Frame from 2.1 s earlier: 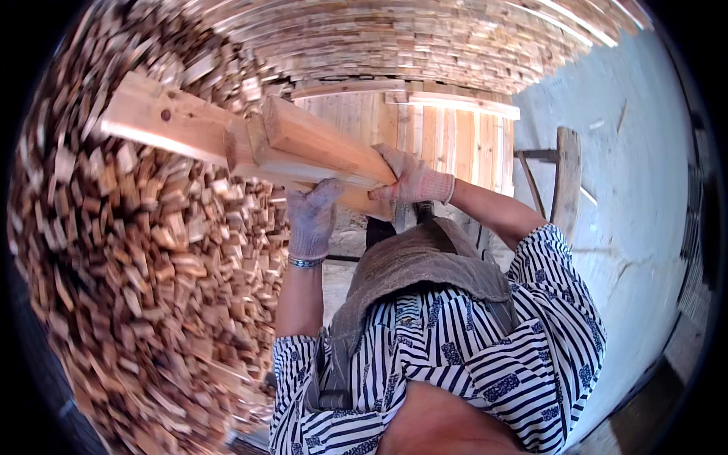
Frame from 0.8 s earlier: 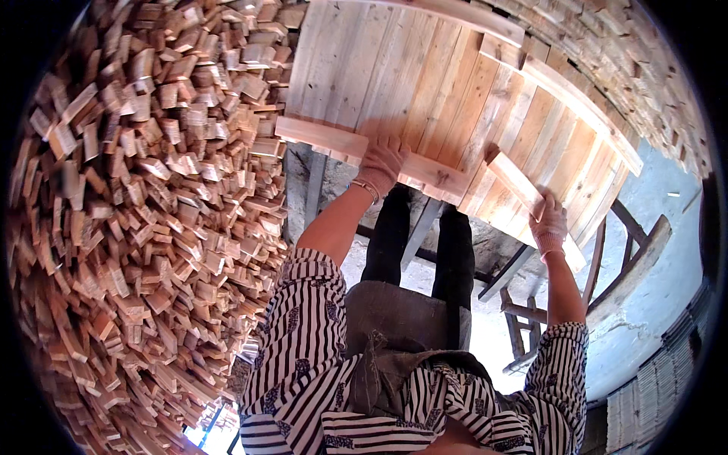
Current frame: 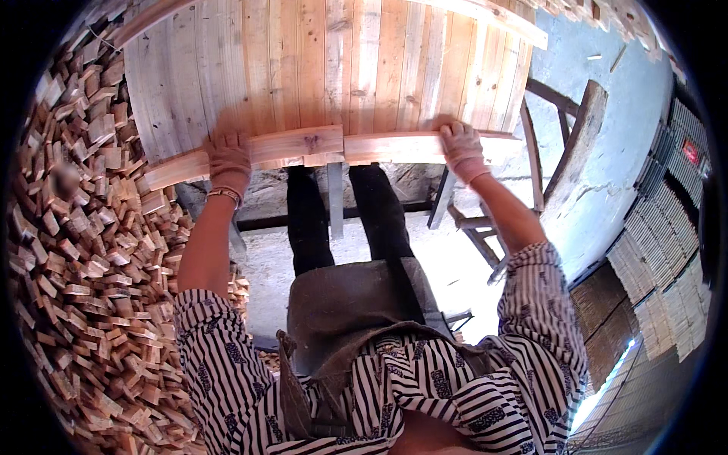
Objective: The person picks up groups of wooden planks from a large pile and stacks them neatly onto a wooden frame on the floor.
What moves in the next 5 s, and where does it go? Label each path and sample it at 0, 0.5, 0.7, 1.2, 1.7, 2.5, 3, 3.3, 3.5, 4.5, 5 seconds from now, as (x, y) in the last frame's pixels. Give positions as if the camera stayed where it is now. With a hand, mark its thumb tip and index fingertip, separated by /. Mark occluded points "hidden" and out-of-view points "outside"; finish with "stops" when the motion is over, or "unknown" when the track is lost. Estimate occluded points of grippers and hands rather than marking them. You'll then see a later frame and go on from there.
long wooden spacer plank: (245, 154) (231, 169) (227, 153) stops
short wooden spacer plank: (430, 147) (422, 161) stops
left hand: (238, 147)/(236, 134) (270, 177)/(249, 161) (281, 238)/(266, 220) (205, 435)/(210, 450) outside outside outside outside outside outside outside
right hand: (446, 138)/(444, 131) (399, 210)/(400, 172) (366, 233)/(357, 206) outside/(173, 447) outside outside outside outside outside outside outside

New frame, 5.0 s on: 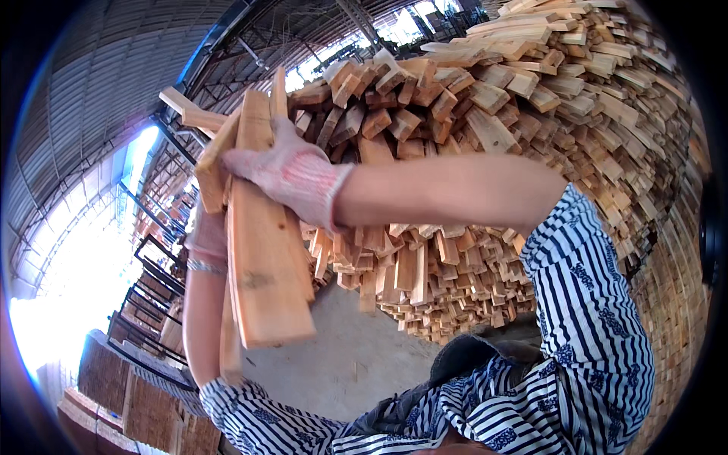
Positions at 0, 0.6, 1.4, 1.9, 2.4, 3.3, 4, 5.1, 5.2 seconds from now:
bundle of wooden planks: (256, 216) (305, 260) (510, 207) (623, 344) (592, 447) (579, 441) (591, 378) (589, 369) (587, 371)
left hand: (206, 165)/(242, 159) (225, 202)/(261, 192) (558, 314)/(483, 223) (634, 345)/(634, 345) (597, 432)/(592, 436) (610, 406)/(599, 415) (611, 361)/(610, 353) (590, 357)/(595, 337) (586, 362)/(592, 342)
right hand: (225, 163)/(275, 129) (288, 226)/(289, 194) (577, 318)/(537, 249) (663, 345)/(653, 324) (621, 424)/(613, 427) (615, 412)/(609, 418) (610, 392)/(615, 394) (606, 386)/(616, 395) (606, 387)/(615, 395)

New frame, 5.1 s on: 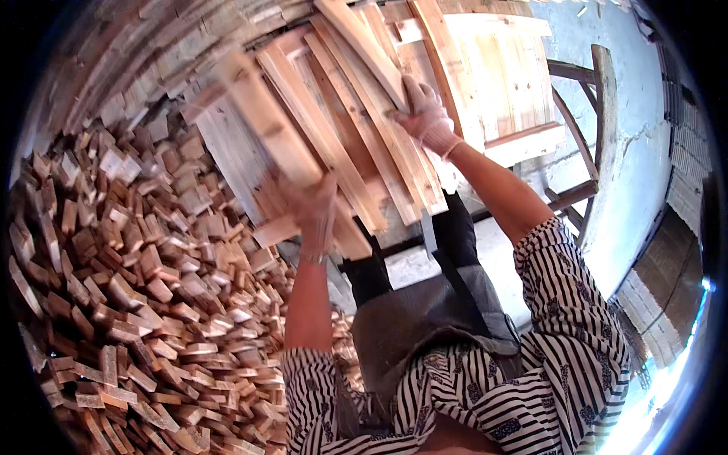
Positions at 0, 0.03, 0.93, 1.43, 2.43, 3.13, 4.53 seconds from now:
bundle of wooden planks: (347, 131) (349, 135) (333, 126) (306, 132) (319, 142) (298, 133) (249, 151)
left hand: (333, 178)/(294, 168) (341, 180)/(303, 168) (259, 179)/(227, 178) (239, 180)/(232, 173) (252, 173)/(232, 178) (251, 173)/(233, 173) (243, 175)/(220, 167)
right hand: (391, 116)/(410, 79) (393, 117)/(411, 80) (291, 184)/(317, 149) (247, 175)/(270, 152) (386, 148)/(401, 116) (386, 105)/(417, 82) (276, 141)/(294, 115)

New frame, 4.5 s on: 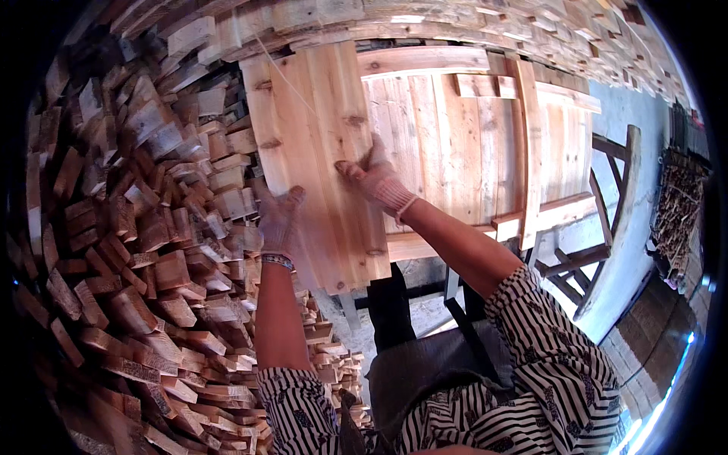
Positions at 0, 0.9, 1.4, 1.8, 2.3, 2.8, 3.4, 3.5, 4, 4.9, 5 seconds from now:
narrow wooden plank: hidden hidden hidden hidden hidden (443, 318) (443, 318) (443, 318) (445, 308) (429, 256) (416, 204)
left hand: (298, 191)/(269, 175) (353, 219)/(288, 199) (355, 218)/(289, 198) (347, 214)/(281, 195) (448, 281)/(415, 276) (461, 352)/(461, 349) (500, 334)/(498, 335) (495, 329)/(493, 330) (465, 287)/(466, 290) (448, 347)/(440, 333) (455, 345)/(449, 333)
right hand: (341, 161)/(359, 138) (419, 171)/(437, 150) (459, 242)/(455, 216) (460, 227)/(455, 220) (461, 228)/(449, 204) (471, 234)/(455, 214) (505, 284)/(488, 276) (506, 287)/(490, 279) (498, 315)/(483, 308) (429, 256)/(425, 234) (413, 198)/(420, 178)

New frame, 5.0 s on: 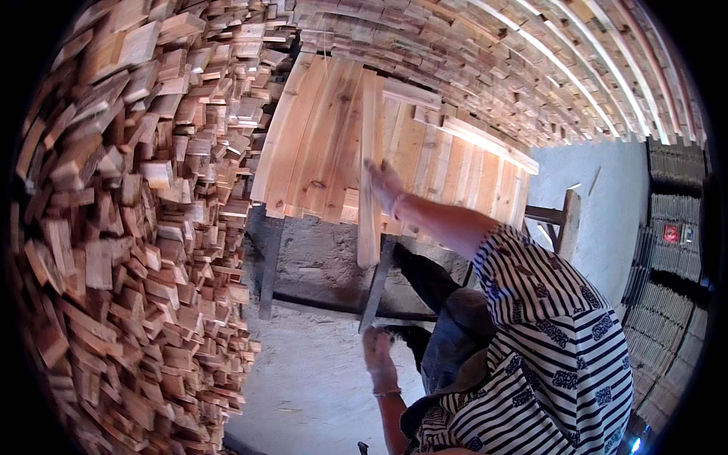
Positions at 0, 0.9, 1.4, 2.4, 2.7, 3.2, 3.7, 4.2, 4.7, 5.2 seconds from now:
narrow wooden plank: (370, 168) (344, 143) stops
left hand: (381, 335)/(375, 326) (351, 336)/(339, 333) unknown
right hand: (369, 160)/(377, 160) (385, 257)/(376, 241) unknown

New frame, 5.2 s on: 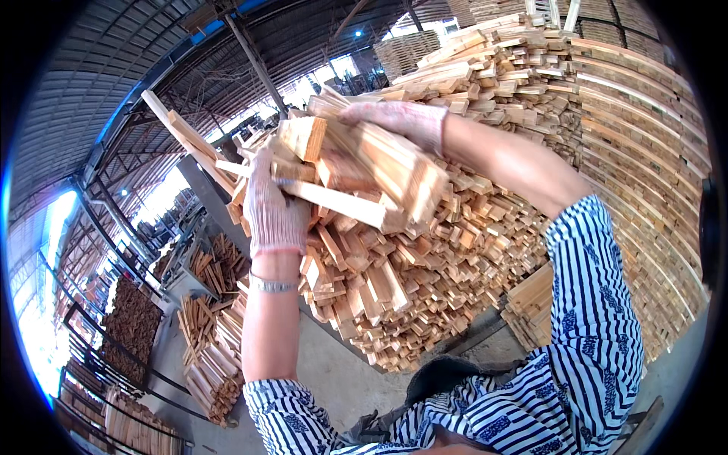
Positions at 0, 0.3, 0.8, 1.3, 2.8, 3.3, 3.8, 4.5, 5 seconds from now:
bundle of wooden planks: (341, 165) (359, 211) (366, 231) (385, 240) (616, 345) (617, 367) (604, 358) (602, 363) (606, 355)
left hand: (262, 150)/(270, 144) (287, 194)/(295, 182) (288, 225)/(318, 207) (400, 310)/(405, 293) (619, 325)/(621, 331) (614, 338)/(621, 348) (601, 340)/(604, 349) (605, 352)/(598, 357) (606, 344)/(594, 334)
right hand: (342, 124)/(336, 122) (387, 170)/(387, 151) (428, 221)/(423, 184) (443, 287)/(448, 231) (632, 328)/(623, 334) (628, 341)/(618, 353) (615, 344)/(606, 354) (605, 364)/(616, 373) (608, 369)/(614, 378)

